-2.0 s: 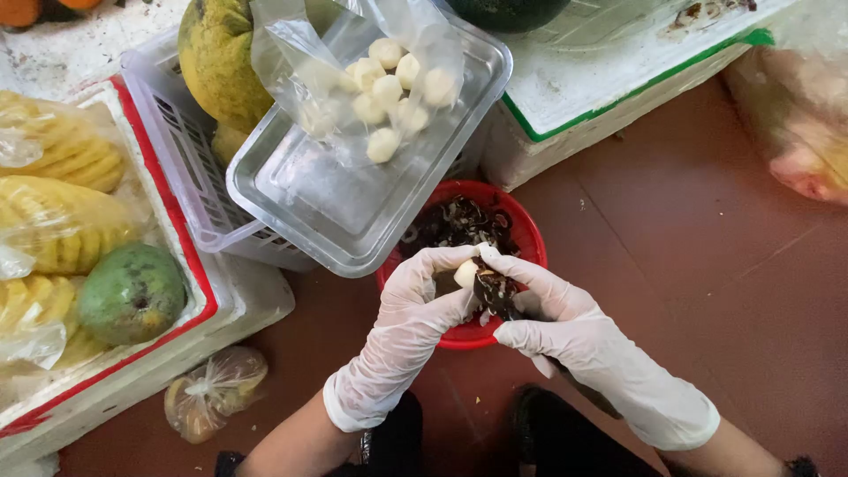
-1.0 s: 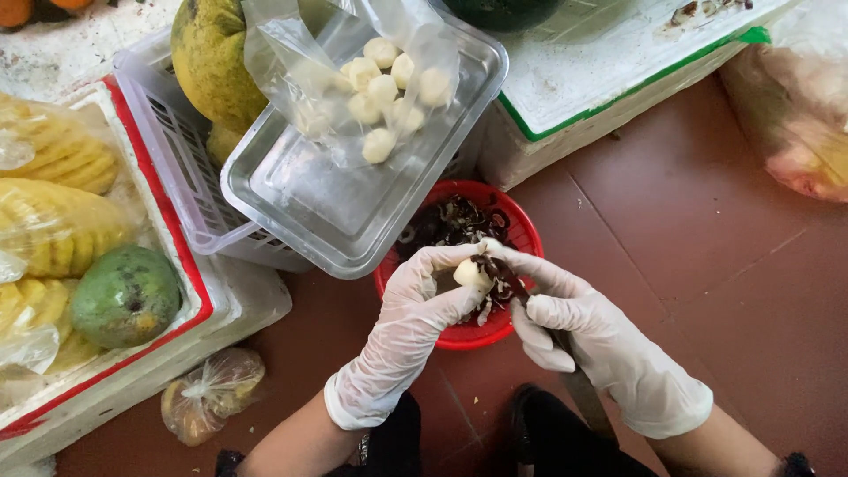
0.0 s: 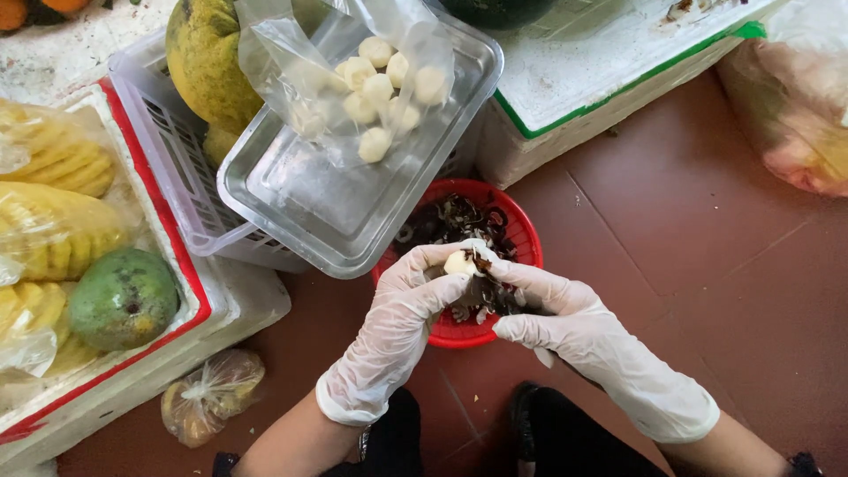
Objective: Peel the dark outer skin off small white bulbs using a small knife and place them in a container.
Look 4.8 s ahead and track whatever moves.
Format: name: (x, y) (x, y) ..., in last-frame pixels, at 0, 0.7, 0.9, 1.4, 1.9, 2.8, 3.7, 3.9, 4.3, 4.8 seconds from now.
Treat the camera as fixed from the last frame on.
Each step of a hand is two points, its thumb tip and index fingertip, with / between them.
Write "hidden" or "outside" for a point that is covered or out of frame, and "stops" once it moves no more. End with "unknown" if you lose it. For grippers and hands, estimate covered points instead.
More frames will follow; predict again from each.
small dark knife: (546, 337) (555, 344) (561, 345) (562, 344) (558, 349) (553, 338) (566, 345) (575, 341) (555, 358) (571, 341)
mostly peeled white water chestnut: (462, 266) (464, 272) (467, 274) (468, 276) (464, 270) (465, 285) (470, 274) (463, 267) stops
left hand: (476, 276)/(468, 244) (490, 305)/(485, 254) (491, 304)/(484, 253) (484, 289)/(484, 257) (461, 277)/(482, 257) (457, 288)/(464, 272) (490, 281)/(480, 251) (459, 266)/(467, 256) (470, 271)/(473, 260) (468, 260)/(475, 246)
right hand: (490, 328)/(489, 263) (515, 316)/(500, 266) (524, 314)/(503, 269) (536, 314)/(510, 272) (513, 332)/(494, 260) (490, 340)/(484, 273) (527, 305)/(505, 266) (543, 292)/(510, 231) (521, 360)/(496, 242) (525, 310)/(525, 233)

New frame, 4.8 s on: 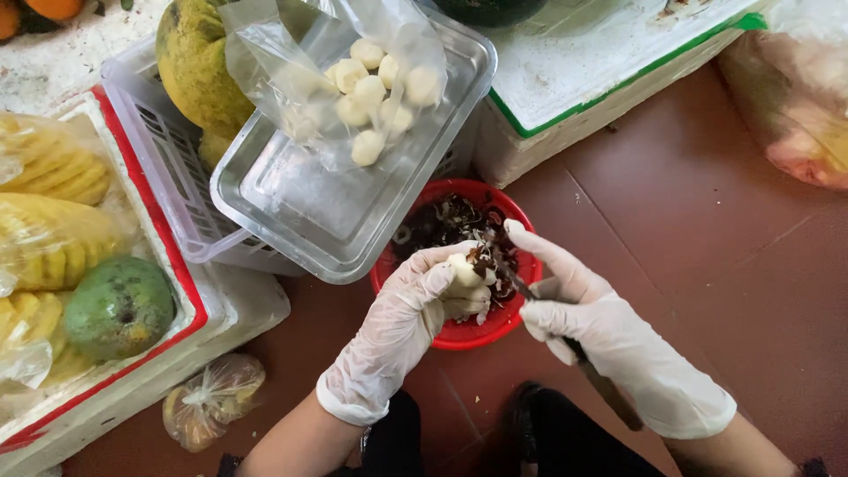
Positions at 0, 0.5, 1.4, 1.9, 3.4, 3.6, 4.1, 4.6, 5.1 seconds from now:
small dark knife: (570, 343) (551, 337) (555, 343) (547, 342) (549, 342) (550, 342) (550, 341) (549, 341) (558, 349)
left hand: (464, 263)/(471, 249) (463, 271)/(464, 256) (450, 268)/(484, 252) (457, 266)/(470, 258) (449, 271)/(463, 300) (450, 269)/(462, 299) (454, 271)/(462, 311) (465, 271)/(473, 263) (465, 271)/(469, 263)
right hand: (523, 313)/(522, 235) (489, 332)/(486, 263) (516, 320)/(498, 257) (488, 334)/(487, 257) (502, 340)/(487, 260) (502, 344)/(489, 264) (507, 343)/(493, 273) (494, 337)/(485, 268) (520, 323)/(499, 276)

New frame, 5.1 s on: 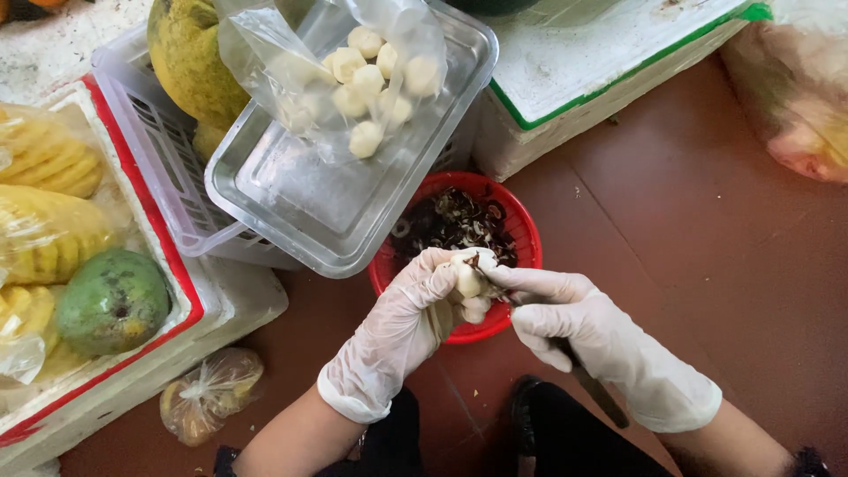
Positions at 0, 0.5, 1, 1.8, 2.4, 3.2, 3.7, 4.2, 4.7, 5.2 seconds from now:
left hand: (462, 265)/(467, 257) (458, 260)/(464, 260) (464, 261)/(467, 251) (453, 271)/(472, 255) (477, 276)/(466, 240) (457, 279)/(477, 258) (470, 279)/(477, 260) (470, 287)/(468, 253) (481, 294)/(477, 255) (476, 293)/(481, 258)
right hand: (518, 318)/(497, 271) (512, 335)/(495, 268) (516, 321)/(496, 276) (508, 337)/(490, 257) (497, 330)/(490, 266) (516, 332)/(494, 264) (524, 327)/(504, 276) (523, 339)/(497, 272) (510, 324)/(492, 274) (524, 327)/(496, 270)

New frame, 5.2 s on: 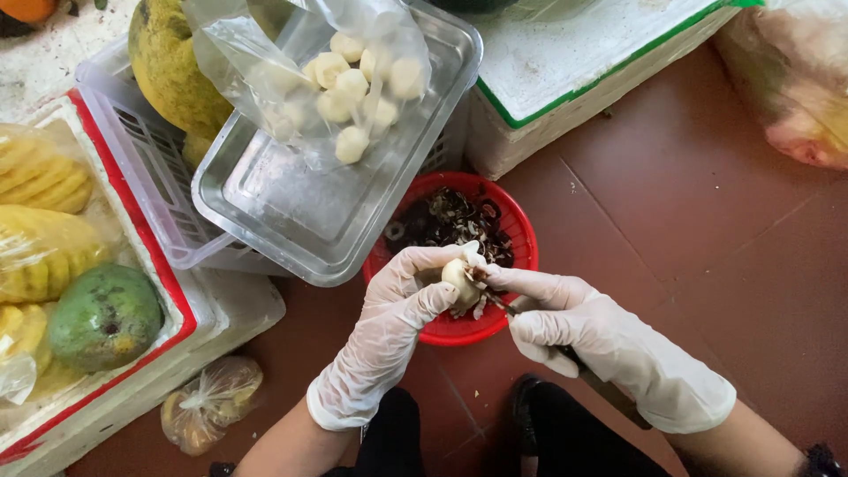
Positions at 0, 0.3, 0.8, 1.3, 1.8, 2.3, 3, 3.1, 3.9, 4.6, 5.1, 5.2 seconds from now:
small dark knife: (560, 348) (552, 347) (557, 348) (575, 342) (546, 347) (544, 347) (548, 344) (549, 343) (582, 346) (576, 329) (552, 363) (555, 362)
mostly peeled white water chestnut: (458, 277) (457, 278) (459, 279) (461, 273) (454, 270) (453, 271) (457, 266) (455, 267) (461, 269) (431, 281) (286, 66) (321, 50)
left hand: (463, 297)/(468, 260) (462, 299)/(462, 256) (454, 299)/(451, 261) (471, 283)/(465, 240) (452, 283)/(462, 242) (455, 293)/(450, 239) (447, 281)/(460, 232) (448, 285)/(454, 233) (456, 291)/(459, 235) (415, 271)/(454, 218) (304, 78)/(308, 56) (310, 48)/(329, 79)
right hand: (513, 329)/(484, 271) (505, 331)/(487, 277) (505, 318)/(471, 276) (527, 294)/(502, 255) (499, 333)/(479, 261) (498, 316)/(476, 259) (506, 335)/(485, 257) (506, 338)/(484, 260) (531, 301)/(495, 252) (524, 276)/(509, 222) (479, 330)/(468, 269) (484, 325)/(471, 271)

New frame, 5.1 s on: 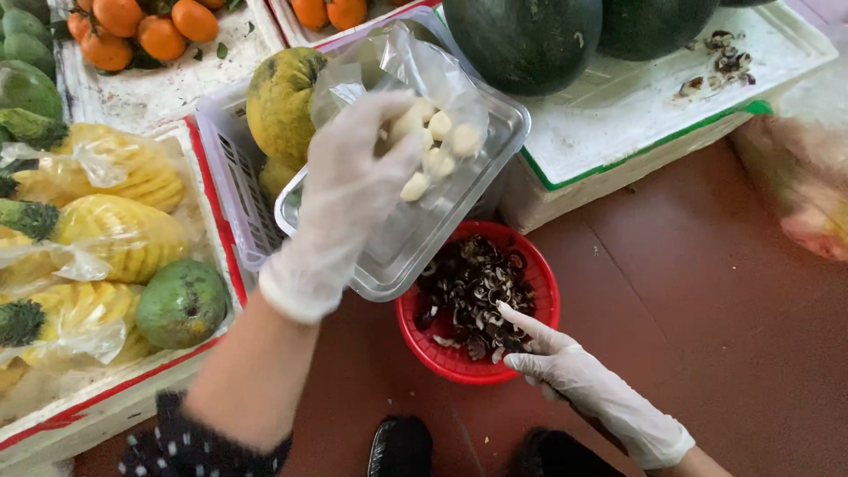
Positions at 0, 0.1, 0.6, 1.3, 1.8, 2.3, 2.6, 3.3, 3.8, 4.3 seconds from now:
small dark knife: (572, 401) (575, 402) (585, 412) (583, 390) (616, 393) (626, 413) (587, 415) (582, 411) (585, 404) (584, 401)
dark-skinned water chestnut: hidden hidden hidden hidden (466, 311) (483, 316) (486, 316) (483, 320) (498, 322) (495, 327)
left hand: (417, 134)/(422, 120) (411, 112)/(420, 136) (439, 240)/(422, 279) (427, 290)/(427, 290) (470, 328)/(464, 288) (471, 332)/(494, 279) (474, 339)/(495, 274) (492, 346)/(497, 279) (483, 330)/(507, 293) (486, 340)/(509, 301)
right hand: (507, 361)/(500, 307) (511, 358)/(502, 309) (525, 349)/(509, 315) (559, 334)/(544, 304) (572, 338)/(564, 276) (562, 356)/(536, 289) (534, 389)/(524, 292) (532, 391)/(522, 300) (537, 394)/(525, 311) (542, 397)/(526, 316)

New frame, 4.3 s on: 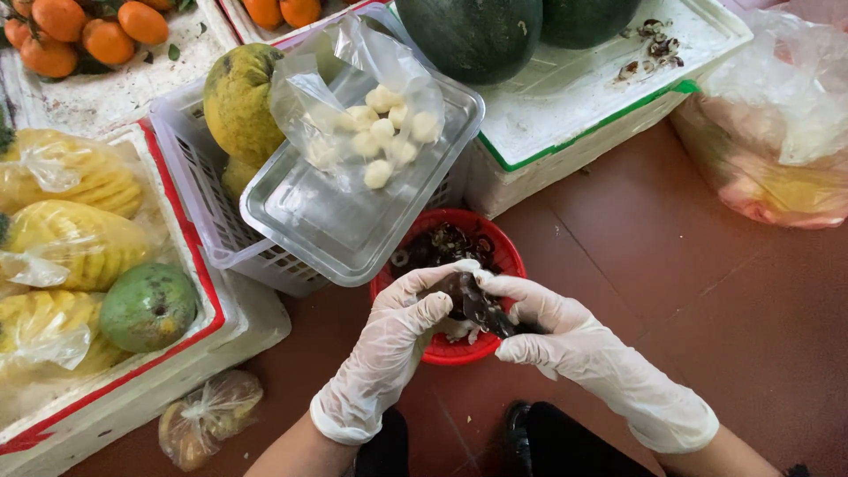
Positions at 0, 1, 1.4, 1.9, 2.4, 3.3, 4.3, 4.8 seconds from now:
small dark knife: (543, 352) (548, 349) (548, 349) (548, 345) (565, 346) (539, 348) (546, 337) (546, 339)
dark-skinned water chestnut: (457, 291) (464, 290) (462, 300) (466, 294) (460, 288) (462, 282) (463, 299) (464, 308)
left hand: (448, 301)/(469, 269) (453, 295)/(470, 259) (445, 289)/(470, 280) (459, 314)/(474, 277) (446, 295)/(481, 266) (452, 301)/(460, 255) (442, 294)/(477, 284) (444, 291)/(479, 293)
right hand: (506, 353)/(487, 283) (506, 339)/(488, 268) (503, 348)/(484, 280) (497, 341)/(484, 280) (539, 312)/(506, 280) (500, 350)/(483, 278) (506, 350)/(487, 291) (503, 348)/(480, 291)

